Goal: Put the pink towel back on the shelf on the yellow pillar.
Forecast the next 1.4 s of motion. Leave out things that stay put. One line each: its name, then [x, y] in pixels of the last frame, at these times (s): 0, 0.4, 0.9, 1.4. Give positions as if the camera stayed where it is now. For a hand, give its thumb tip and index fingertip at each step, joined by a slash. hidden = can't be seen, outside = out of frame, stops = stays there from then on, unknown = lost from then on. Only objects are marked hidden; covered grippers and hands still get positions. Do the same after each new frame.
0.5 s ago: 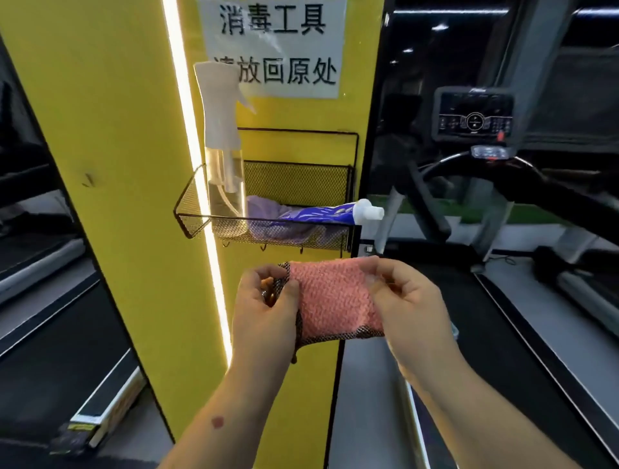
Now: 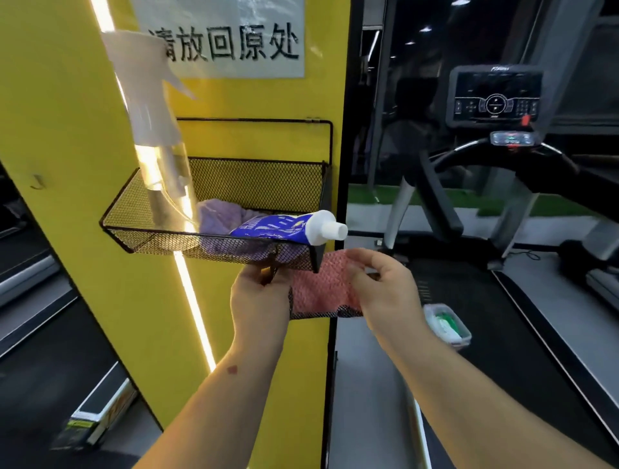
left hand: [282, 267]/[283, 260] [293, 271]/[297, 274] [290, 276]/[300, 269] [306, 270]/[312, 285]
right hand: [351, 262]/[346, 251] [341, 277]/[336, 270] [343, 277]/[333, 268] [325, 265]/[320, 270]

